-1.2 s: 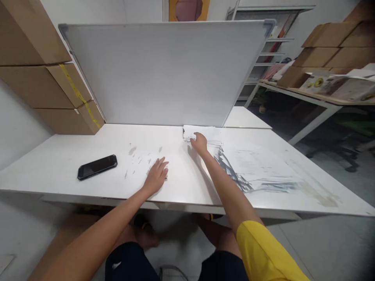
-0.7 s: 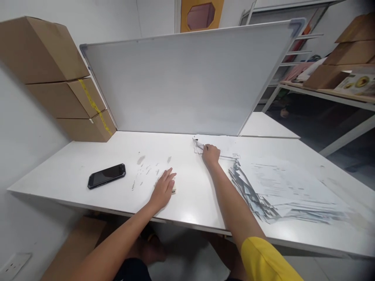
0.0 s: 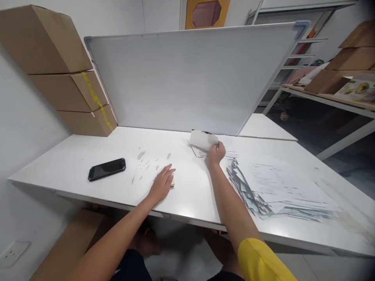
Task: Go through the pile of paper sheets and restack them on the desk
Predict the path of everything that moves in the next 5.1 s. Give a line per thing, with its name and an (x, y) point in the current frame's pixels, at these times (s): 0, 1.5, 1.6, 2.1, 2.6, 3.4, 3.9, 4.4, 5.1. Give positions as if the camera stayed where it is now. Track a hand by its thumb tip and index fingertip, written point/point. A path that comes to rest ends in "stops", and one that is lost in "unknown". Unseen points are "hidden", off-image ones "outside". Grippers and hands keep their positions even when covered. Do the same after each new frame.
white paper sheets: (203, 140) (194, 218) (198, 222) (195, 249) (198, 258) (189, 246) (176, 205) (189, 195) (191, 197)
left hand: (172, 174)/(176, 170) (171, 176)/(176, 170) (166, 185)/(172, 179) (171, 269)/(169, 248) (177, 269)/(176, 257) (162, 247)/(165, 240) (153, 210)/(149, 193) (169, 179)/(173, 168) (185, 173)/(187, 169)
right hand: (215, 146)/(212, 141) (219, 218)/(218, 210) (224, 228)/(223, 218) (222, 254)/(217, 243) (219, 277)/(215, 266) (219, 243)/(216, 235) (202, 204)/(205, 207) (207, 198)/(211, 198) (221, 196)/(224, 193)

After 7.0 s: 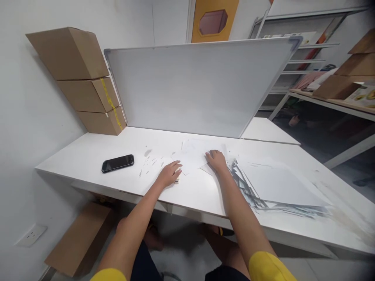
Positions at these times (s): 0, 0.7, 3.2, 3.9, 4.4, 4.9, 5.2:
white paper sheets with printed box: (200, 153) (193, 157) (201, 256) (188, 257) (204, 261) (212, 228) (194, 245)
left hand: (180, 170)/(183, 166) (180, 170)/(183, 166) (173, 236)/(176, 228) unknown
right hand: (208, 152)/(209, 151) (205, 153)/(206, 151) (233, 254)/(230, 252) (206, 276)/(206, 262) (229, 267)/(233, 250) (245, 261)/(273, 239) (232, 263)/(225, 234)

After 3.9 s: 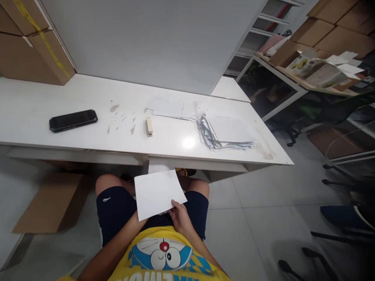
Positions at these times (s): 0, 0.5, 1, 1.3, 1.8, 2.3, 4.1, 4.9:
white paper sheets with printed box: (159, 193) (171, 191) (177, 168) (163, 180) (155, 193) (153, 148) (226, 131) (226, 131)
white paper sheets: hidden hidden hidden hidden hidden (163, 110) (163, 110) (168, 98)
right hand: (173, 200)/(173, 193) (189, 190)/(192, 181) (201, 179)/(219, 163) (192, 184)/(188, 169) (177, 188)/(173, 179) (175, 143)/(174, 137) (165, 117)/(175, 108) (180, 108)/(178, 107)

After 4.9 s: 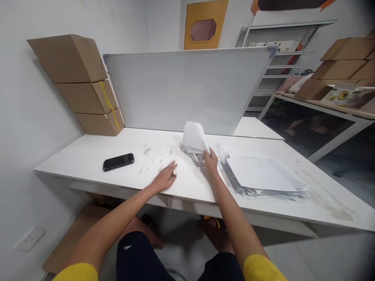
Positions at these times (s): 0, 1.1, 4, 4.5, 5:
white paper sheets: (195, 140) (174, 207) (250, 268) (215, 205) (195, 204)
white paper sheets: (195, 135) (208, 154) (204, 150) stops
left hand: (175, 177)/(178, 165) (161, 223)/(164, 232) (215, 250)/(209, 265) (184, 221)/(187, 231) (166, 222)/(169, 223)
right hand: (206, 150)/(204, 148) (230, 171)/(229, 164) unknown

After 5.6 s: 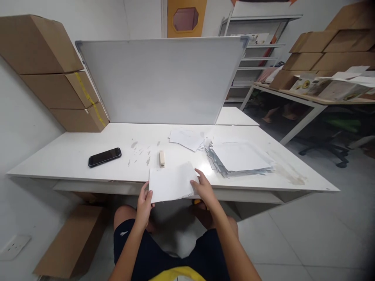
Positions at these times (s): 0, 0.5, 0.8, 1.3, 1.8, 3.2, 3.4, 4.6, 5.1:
white paper sheets: (173, 183) (171, 179) (172, 173) (187, 174) (188, 172) (241, 148) (239, 149) (240, 156) (240, 156)
white paper sheets: (189, 140) (189, 140) (189, 140) (189, 140) (189, 140) (188, 137) (186, 139) (179, 178) (183, 177)
left hand: (153, 190)/(149, 182) (150, 187)/(149, 183) (158, 186)/(155, 181) (165, 185)/(164, 188) (168, 185)/(165, 190) (196, 153)/(192, 153) (198, 156)/(193, 154) (180, 194)/(191, 183) (183, 195)/(191, 185)
right hand: (192, 181)/(193, 170) (190, 177)/(191, 168) (182, 172)/(182, 161) (165, 166)/(161, 166) (164, 170)/(159, 160) (245, 166)/(237, 160) (244, 166)/(236, 162) (183, 148)/(186, 142) (191, 167)/(190, 168)

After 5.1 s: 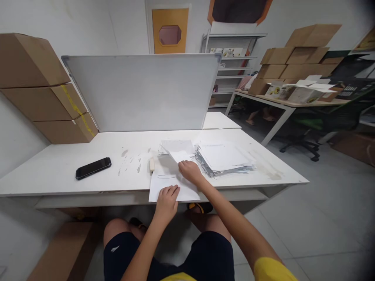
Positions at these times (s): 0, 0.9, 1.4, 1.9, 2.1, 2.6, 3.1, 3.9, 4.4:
white paper sheets: (173, 183) (169, 206) (167, 177) (172, 176) (170, 175) (166, 191) (169, 186) (179, 181) (179, 196)
left hand: (174, 201)/(182, 189) (160, 220)/(168, 212) (150, 182)/(141, 164) (152, 180)/(153, 172) (153, 180)/(154, 176) (145, 189)/(146, 191) (147, 196)/(145, 194) (155, 191)/(154, 193) (154, 203)/(151, 203)
right hand: (181, 172)/(180, 173) (185, 206)/(185, 197) (183, 179)/(185, 172) (189, 183)/(190, 180) (188, 183)/(188, 181) (186, 196)/(186, 191) (190, 187)/(191, 179) (151, 176)/(150, 178) (180, 212)/(168, 200)

